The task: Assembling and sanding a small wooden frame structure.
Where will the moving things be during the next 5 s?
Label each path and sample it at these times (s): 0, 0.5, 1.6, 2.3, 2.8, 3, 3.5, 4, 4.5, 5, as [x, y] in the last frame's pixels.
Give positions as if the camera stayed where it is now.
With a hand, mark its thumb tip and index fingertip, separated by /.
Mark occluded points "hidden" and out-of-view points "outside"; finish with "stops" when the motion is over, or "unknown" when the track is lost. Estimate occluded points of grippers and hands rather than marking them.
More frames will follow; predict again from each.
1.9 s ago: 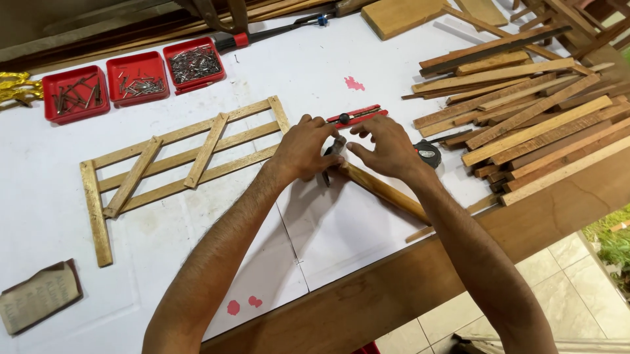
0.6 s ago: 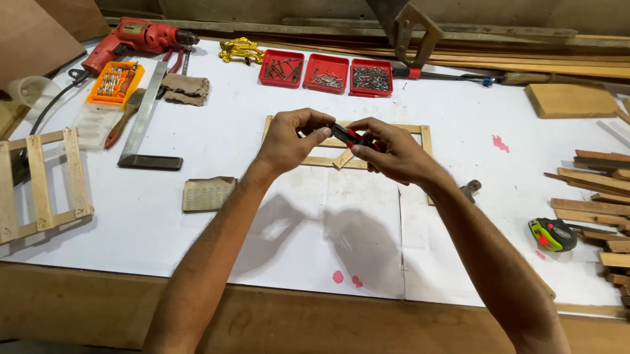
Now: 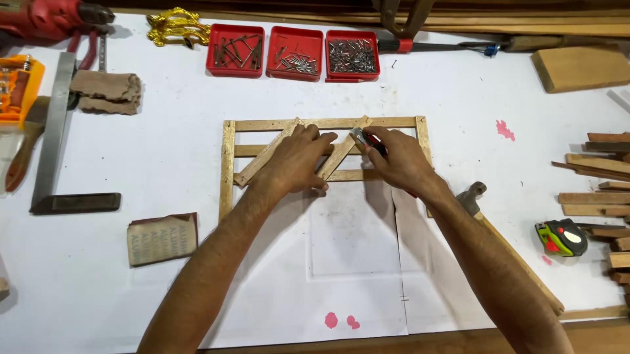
red and black utility knife: [373, 144] [366, 143] [369, 157] [368, 141] [351, 160] [348, 169] [365, 137] [384, 160] [365, 164] [373, 166]
left hand: [324, 190]/[335, 135] [325, 188]/[325, 142] [331, 180]/[328, 136] [321, 145]/[335, 124] [316, 157]/[326, 141] [314, 157]/[322, 143] [342, 133]/[363, 109] [362, 158]/[387, 118] [348, 159]/[347, 102] [356, 163]/[358, 110]
right hand: [370, 149]/[368, 130] [363, 149]/[362, 130] [362, 164]/[366, 147] [365, 148]/[365, 131] [346, 166]/[350, 150] [344, 177]/[347, 156] [366, 165]/[388, 131] [393, 195]/[401, 164] [374, 189]/[369, 162] [377, 184]/[389, 164]

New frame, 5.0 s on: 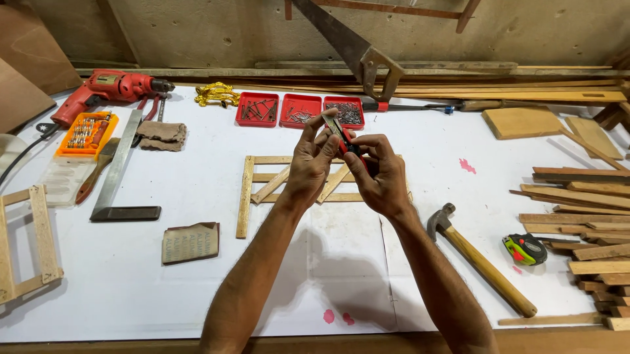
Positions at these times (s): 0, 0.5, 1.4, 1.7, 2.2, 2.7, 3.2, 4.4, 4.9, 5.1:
red and black utility knife: [345, 142] [347, 141] [361, 166] [358, 167] [352, 172] [348, 176] [354, 170] [352, 163] [338, 178] [340, 174]
left hand: [334, 139]/[335, 111] [338, 139]/[338, 112] [334, 161]/[325, 127] [330, 171]/[328, 138] [326, 170]/[329, 156] [326, 175]/[332, 167] [319, 171]/[336, 160] [329, 164]/[336, 155] [318, 174]/[322, 167] [320, 168]/[321, 157]
right hand: [349, 155]/[356, 143] [352, 158]/[353, 144] [353, 167]/[357, 154] [352, 170]/[357, 154] [346, 177]/[348, 163] [343, 181]/[344, 168] [348, 174]/[350, 163] [348, 169]/[350, 156] [335, 185]/[336, 170] [335, 182]/[339, 164]

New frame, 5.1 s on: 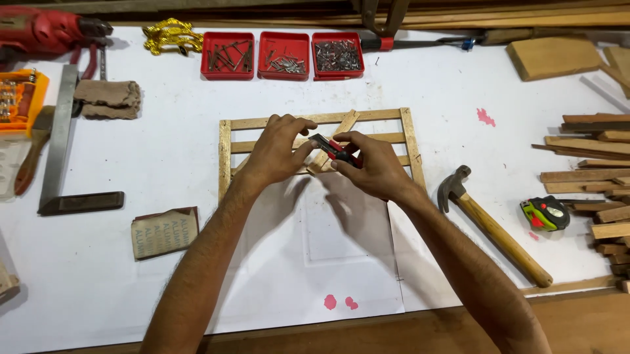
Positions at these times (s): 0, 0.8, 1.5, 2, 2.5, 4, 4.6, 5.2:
red and black utility knife: [340, 153] [375, 158] [298, 114] [272, 86] [267, 82] [281, 96] stops
folded sandpaper sheet: [164, 233] [164, 233] [164, 233] [164, 233] [164, 233] [178, 209] [307, 134] [409, 128]
left hand: [313, 147]/[314, 131] [361, 178]/[350, 116] [280, 120]/[273, 97] [253, 93]/[250, 77] [245, 90]/[240, 74] [188, 188]/[180, 180] [314, 89]/[304, 75] [395, 116]/[389, 95]
right hand: [334, 166]/[337, 140] [378, 179]/[394, 170] [302, 126]/[298, 105] [279, 94]/[273, 79] [276, 90]/[274, 72] [234, 177]/[230, 164] [342, 127]/[333, 109] [424, 94]/[413, 102]

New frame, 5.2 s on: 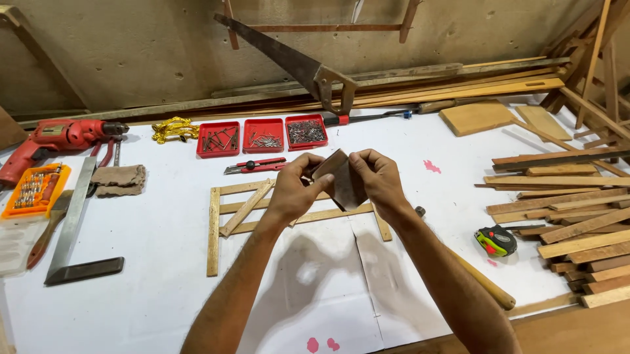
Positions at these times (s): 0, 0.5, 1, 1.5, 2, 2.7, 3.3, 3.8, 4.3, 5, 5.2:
folded sandpaper sheet: [341, 180] [321, 180] [319, 194] [306, 226] [319, 212] [296, 203] [300, 208] [301, 200] [293, 214] [297, 207] [294, 212]
left hand: [331, 173]/[325, 158] [311, 154]/[309, 156] [302, 165]/[303, 176] [271, 177]/[288, 207] [306, 199]/[318, 201] [289, 211]/[291, 196] [287, 226]/[289, 211] [279, 221]/[299, 200] [278, 235]/[291, 214] [285, 225]/[296, 205] [283, 233]/[294, 212]
right hand: [353, 156]/[347, 162] [338, 169]/[336, 173] [333, 175]/[334, 187] [329, 249]/[323, 240] [325, 210]/[331, 207] [313, 209]/[296, 197] [307, 225]/[300, 208] [315, 222]/[302, 203] [313, 227]/[298, 216] [321, 222]/[301, 209] [318, 227]/[299, 214]

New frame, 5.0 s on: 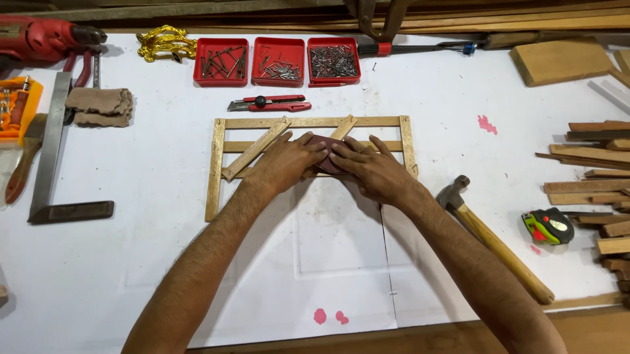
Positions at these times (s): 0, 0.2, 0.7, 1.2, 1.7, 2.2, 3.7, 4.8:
folded sandpaper sheet: [328, 155] [325, 161] [344, 149] [324, 162] [346, 157] [361, 118] [159, 157] [153, 168]
wooden slat frame with diagonal braces: [313, 147] [310, 151] [313, 161] [310, 150] [301, 160] stops
left hand: [311, 174]/[326, 151] [308, 183]/[322, 159] [326, 171]/[340, 146] [303, 174]/[322, 160] [317, 163]/[338, 144] [347, 64]/[344, 56] [158, 167]/[134, 149] [308, 190]/[296, 152]
right hand: [354, 175]/[332, 157] [350, 180]/[330, 163] [359, 178]/[346, 149] [355, 181]/[329, 165] [365, 168]/[346, 151] [379, 117]/[370, 117] [166, 143]/[162, 129] [341, 183]/[343, 147]

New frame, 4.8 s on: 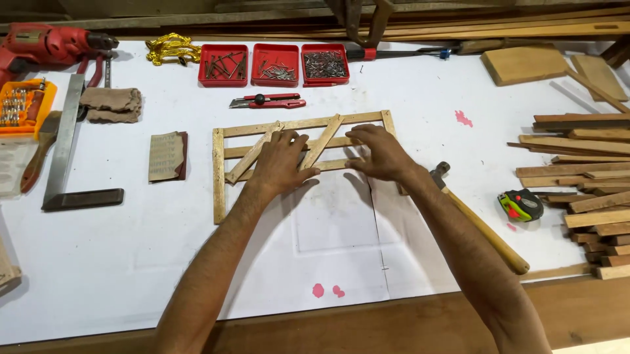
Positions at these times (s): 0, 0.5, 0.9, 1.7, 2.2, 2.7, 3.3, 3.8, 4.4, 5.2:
left hand: [317, 172]/[305, 138] [320, 168]/[310, 142] [318, 172]/[308, 146] [329, 176]/[314, 157] [371, 153]/[367, 142] [369, 149]/[365, 141] [362, 150]/[357, 142] [350, 135]/[344, 124] [305, 64]/[309, 55] [311, 58]/[315, 44]
right hand: [346, 167]/[347, 135] [349, 166]/[351, 140] [351, 153]/[349, 140] [377, 145]/[374, 134] [402, 151]/[407, 144] [399, 146]/[404, 147] [390, 146]/[394, 149] [387, 126]/[392, 127] [328, 63]/[325, 59] [335, 49]/[332, 53]

